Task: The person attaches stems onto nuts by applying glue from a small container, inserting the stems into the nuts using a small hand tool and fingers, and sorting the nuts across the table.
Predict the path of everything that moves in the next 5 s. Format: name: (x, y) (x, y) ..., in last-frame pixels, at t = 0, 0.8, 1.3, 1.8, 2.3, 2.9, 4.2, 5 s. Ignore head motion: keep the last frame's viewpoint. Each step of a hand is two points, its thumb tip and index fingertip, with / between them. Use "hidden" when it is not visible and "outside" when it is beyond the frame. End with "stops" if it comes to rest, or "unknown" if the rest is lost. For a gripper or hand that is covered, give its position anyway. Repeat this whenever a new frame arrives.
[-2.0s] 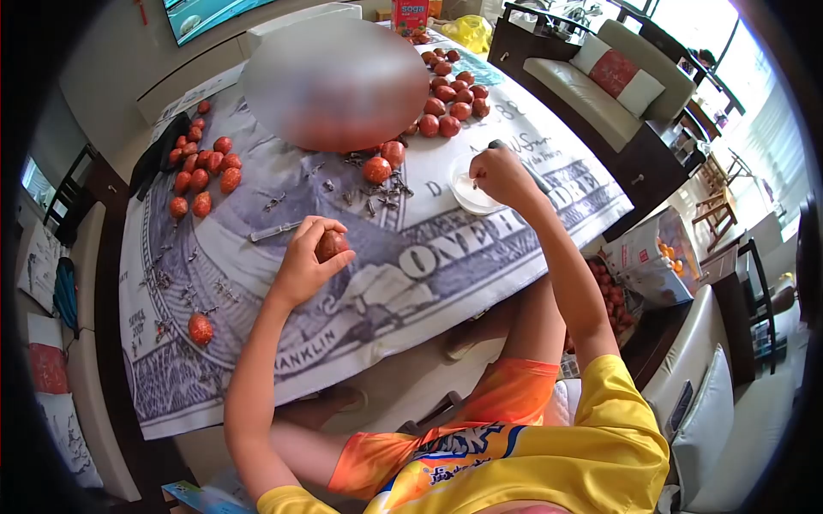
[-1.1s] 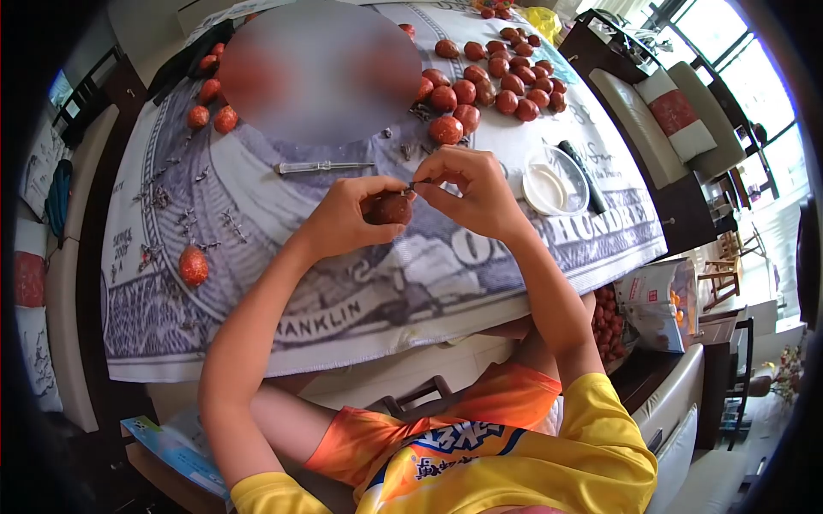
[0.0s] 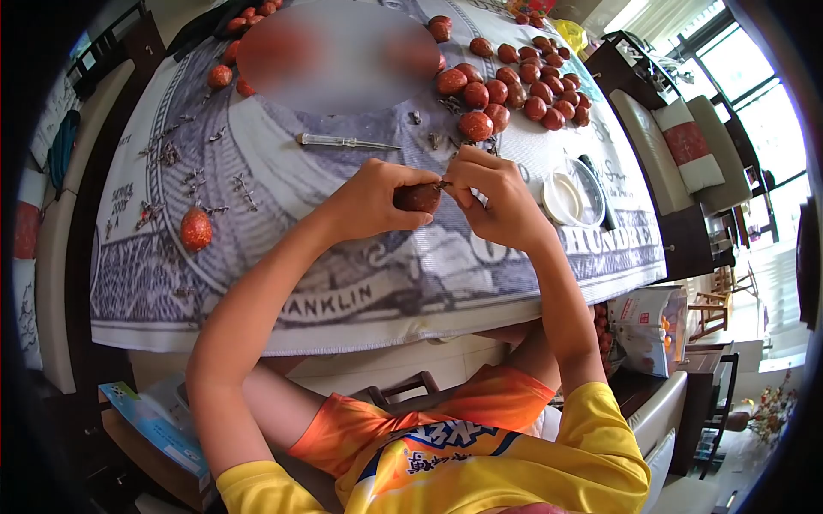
reddish-brown nut: (418, 197) (418, 198) (413, 181) (413, 184) (409, 187) (615, 344) hidden hidden
left hand: (423, 216)/(430, 197) (423, 218)/(420, 210) (420, 198)/(434, 169) (421, 188)/(427, 170) (422, 193)/(425, 165) (339, 142)/(340, 133) (348, 206)/(321, 158) (355, 268)/(345, 264)
right hand: (470, 203)/(469, 199) (460, 206)/(465, 204) (462, 180)/(462, 178) (445, 189)/(443, 191) (447, 191)/(443, 187) (612, 362)/(603, 361) (565, 336)/(581, 340) (480, 132)/(489, 102)

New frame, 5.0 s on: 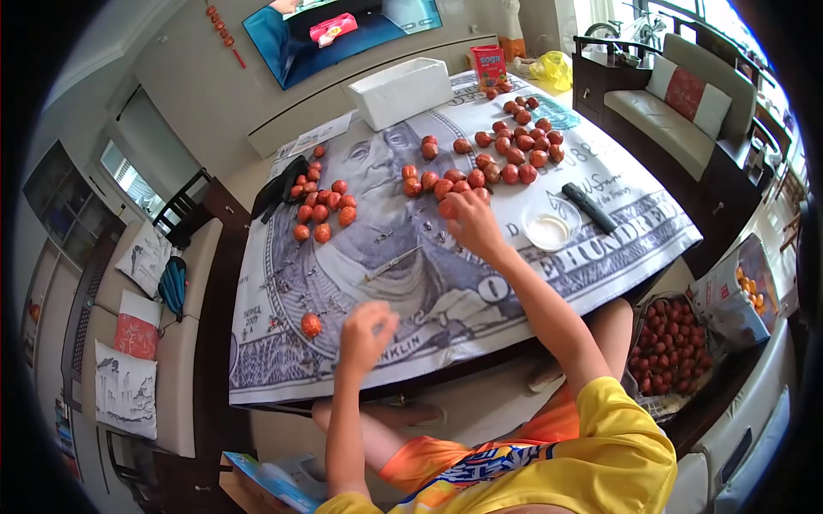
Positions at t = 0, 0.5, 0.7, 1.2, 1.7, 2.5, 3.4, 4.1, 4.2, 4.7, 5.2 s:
reddish-brown nut: (447, 208) (425, 248) (427, 252) (430, 252) (429, 245) (424, 250) (424, 253) (432, 259) stops
small clear-handled hand tool: (392, 262) (409, 238) (419, 232) (423, 246) (425, 238) (452, 226) (452, 211) stops
left hand: (395, 320)/(390, 320) (407, 253)/(404, 238) (422, 257)/(417, 238) (439, 263)/(421, 233) (438, 257)/(414, 225) (427, 258)/(423, 235) (425, 247)/(426, 241) (433, 252)/(435, 247) stops
right hand: (452, 220)/(446, 200) (419, 261)/(417, 238) (422, 248)/(427, 236) (429, 232)/(429, 235) (433, 221)/(430, 225) (451, 202)/(452, 200) (445, 218)/(442, 209) (435, 223)/(437, 220) stops

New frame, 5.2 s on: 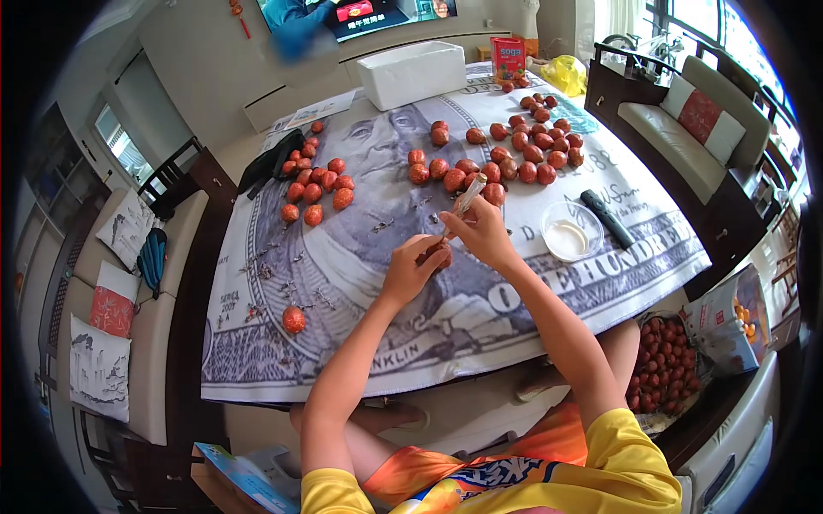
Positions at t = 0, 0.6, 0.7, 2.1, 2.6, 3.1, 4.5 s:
small clear-handled hand tool: (463, 207) (465, 205) (465, 205) (463, 206) (462, 207) (461, 207) (446, 208)

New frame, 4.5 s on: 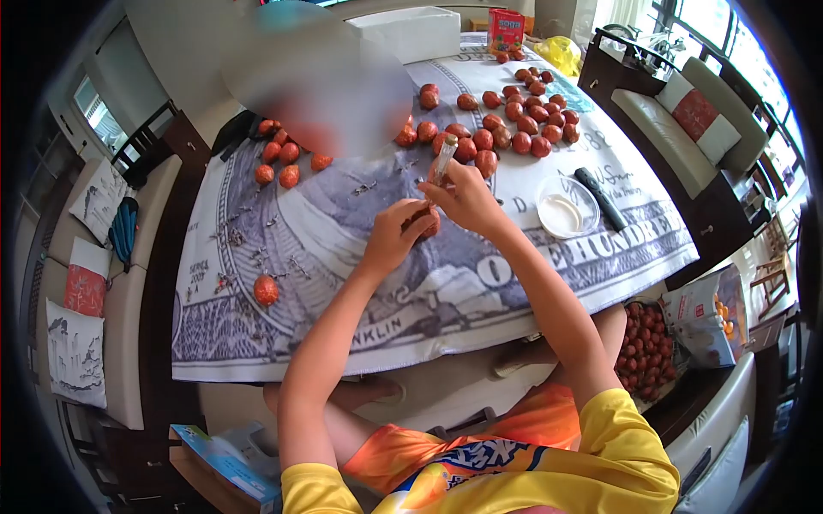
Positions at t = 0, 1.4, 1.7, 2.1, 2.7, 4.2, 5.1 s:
small clear-handled hand tool: (438, 171) (441, 169) (523, 123) (421, 210) (408, 229) (417, 235) (388, 202)
left hand: (432, 217)/(432, 215) (431, 216)/(432, 215) (434, 213)/(437, 217) (368, 199)/(368, 201) (269, 220)/(267, 220) (397, 222)/(397, 210) (458, 239)/(450, 221)
right hand: (426, 190)/(436, 185) (427, 191)/(436, 191) (493, 134)/(491, 141) (423, 223)/(440, 219) (415, 232)/(429, 231) (430, 187)/(428, 172) (560, 186)/(559, 187)

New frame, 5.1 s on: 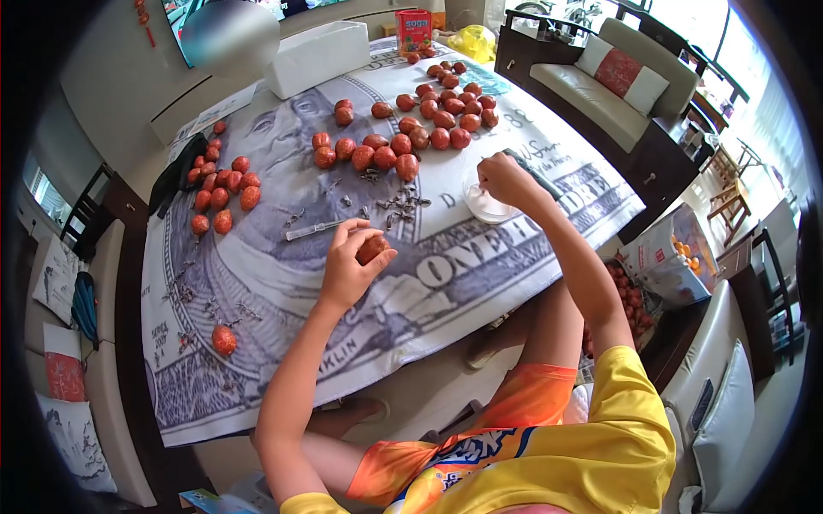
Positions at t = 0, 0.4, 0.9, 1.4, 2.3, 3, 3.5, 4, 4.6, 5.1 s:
reddish-brown nut: (370, 249) (366, 245) (367, 244) (368, 244) (368, 242) (603, 270) hidden hidden hidden hidden
small dark stem: hidden (377, 205) (377, 228) (377, 230) (375, 231) (615, 280) hidden hidden hidden hidden
left hand: (390, 249)/(379, 233) (387, 253)/(377, 234) (385, 251)/(375, 231) (386, 252)/(376, 234) (379, 246)/(372, 223) (335, 227)/(326, 232) (326, 228)/(329, 226) (319, 237)/(328, 227) (319, 240)/(326, 227) (323, 166)/(310, 153)
right hand: (483, 172)/(483, 174) (397, 211)/(392, 208) (388, 225)/(381, 221) (390, 231)/(383, 230) (387, 231)/(382, 228) (620, 283)/(613, 285) (593, 334)/(584, 340) (587, 306)/(580, 316) (409, 303)/(404, 298) (345, 248)/(333, 240)

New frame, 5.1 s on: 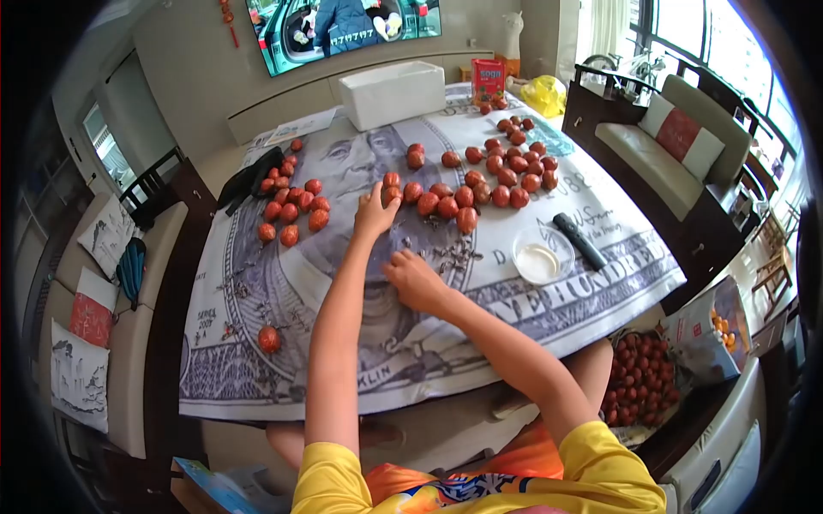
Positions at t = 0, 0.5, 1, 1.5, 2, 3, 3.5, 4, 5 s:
reddish-brown nut: (391, 195) (375, 238) (402, 273) (404, 280) (404, 280) (419, 288) stops
small clear-handled hand tool: (387, 248) (393, 235) (437, 212) (427, 221) (430, 229) (452, 234) (448, 236) (437, 244) (443, 245)
left hand: (390, 205)/(380, 190) (384, 247)/(380, 218) (413, 279)/(416, 269) (410, 272)/(415, 270) (409, 271)/(413, 271) (430, 294)/(430, 283) stops
right hand: (398, 284)/(389, 275) (412, 250)/(410, 246) (423, 221)/(423, 225) (415, 233)/(415, 232) (423, 239)/(417, 233) (445, 212)/(460, 234) (428, 225)/(445, 246) (412, 246)/(433, 260) (420, 245)/(434, 258)

